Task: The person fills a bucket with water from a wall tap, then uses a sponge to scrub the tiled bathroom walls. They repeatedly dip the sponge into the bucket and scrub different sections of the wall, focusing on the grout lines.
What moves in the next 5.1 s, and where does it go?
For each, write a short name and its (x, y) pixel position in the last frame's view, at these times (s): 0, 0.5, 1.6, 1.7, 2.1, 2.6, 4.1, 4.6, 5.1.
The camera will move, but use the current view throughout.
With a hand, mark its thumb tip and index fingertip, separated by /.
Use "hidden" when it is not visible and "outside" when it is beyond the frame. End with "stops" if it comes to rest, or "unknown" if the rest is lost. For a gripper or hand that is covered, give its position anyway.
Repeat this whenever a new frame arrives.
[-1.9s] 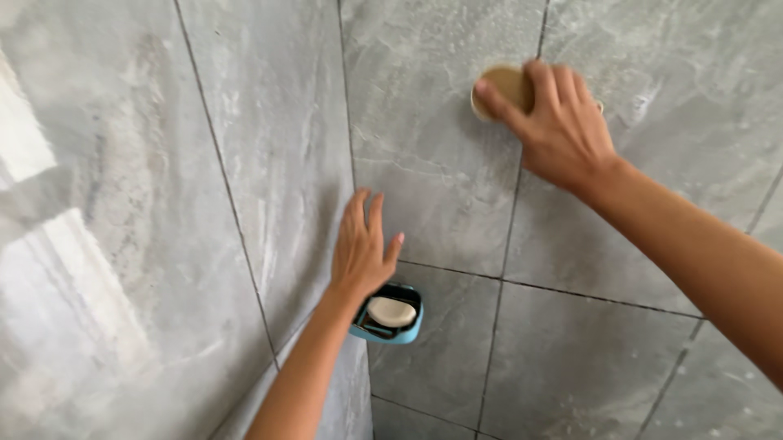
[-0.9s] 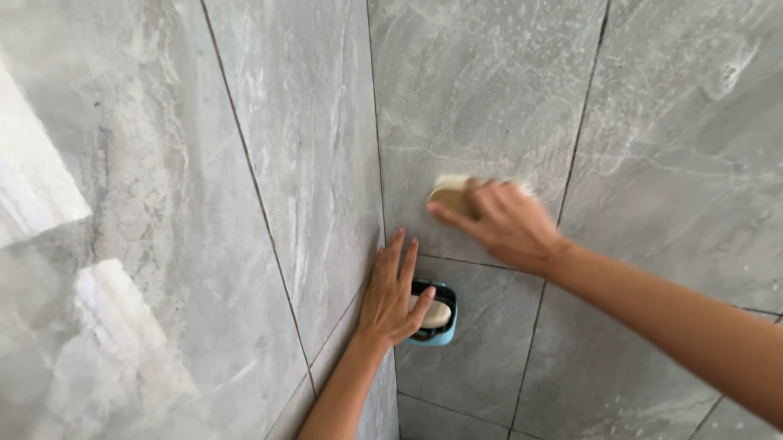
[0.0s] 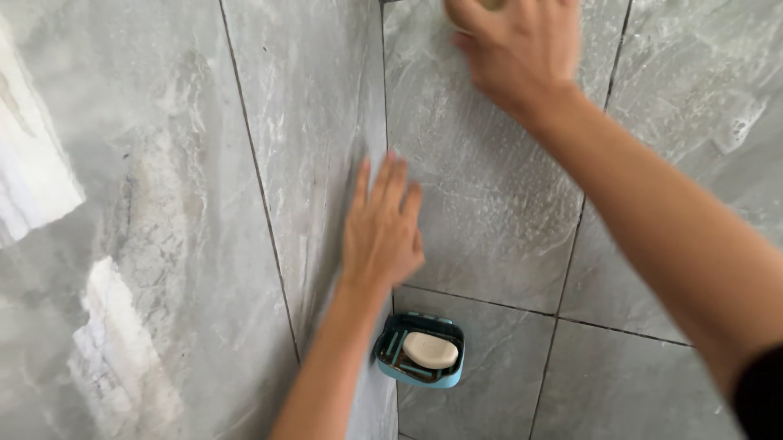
tan oval scrubbing sponge brush: (495, 4) outside outside (504, 1) (540, 89) (493, 157) (766, 51) (613, 113) (713, 88)
left hand: (410, 222)/(411, 182) (393, 163)/(390, 138) (384, 158)/(383, 135) (383, 159)/(382, 135) (380, 158)/(375, 136) (383, 163)/(379, 141) (414, 172)/(423, 119) (412, 178)/(418, 126) (415, 184)/(420, 135)
right hand: (458, 34)/(450, 5) (424, 26)/(407, 1) (469, 37)/(458, 4) unknown

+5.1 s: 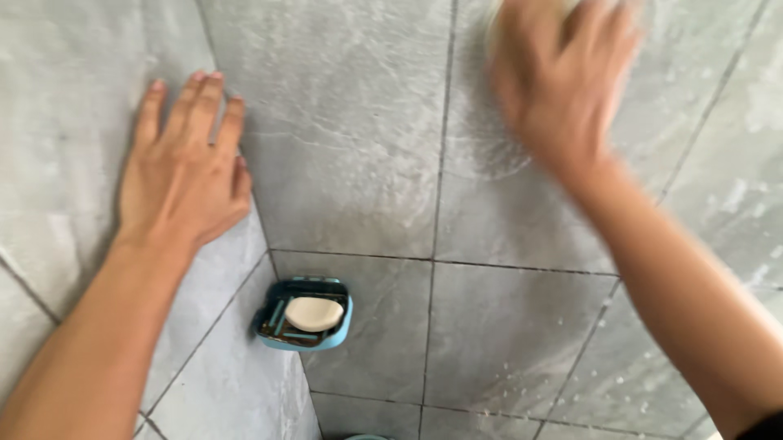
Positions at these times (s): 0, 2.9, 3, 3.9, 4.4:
tan oval scrubbing sponge brush: (541, 24) outside (492, 17) outside outside
left hand: (240, 159)/(233, 96) (160, 109)/(145, 57) (161, 110)/(148, 61) unknown
right hand: (508, 62)/(514, 18) (487, 6)/outside (462, 46)/(442, 10) outside outside

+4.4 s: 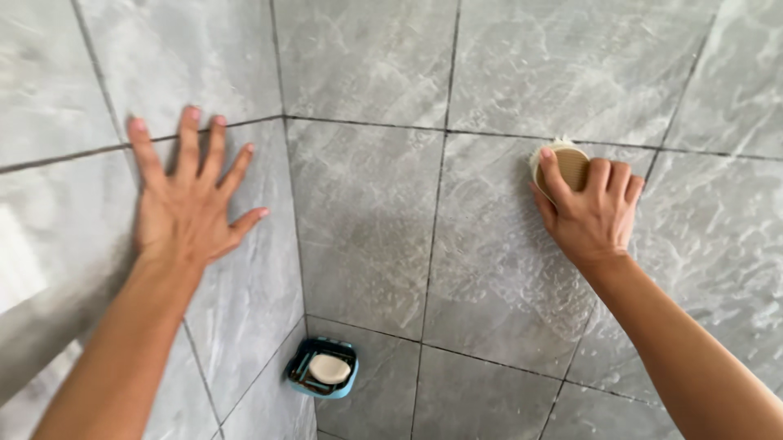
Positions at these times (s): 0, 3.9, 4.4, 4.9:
left hand: (271, 209)/(256, 139) (406, 91)/(413, 16) (387, 87)/(393, 14) (395, 76)/outside

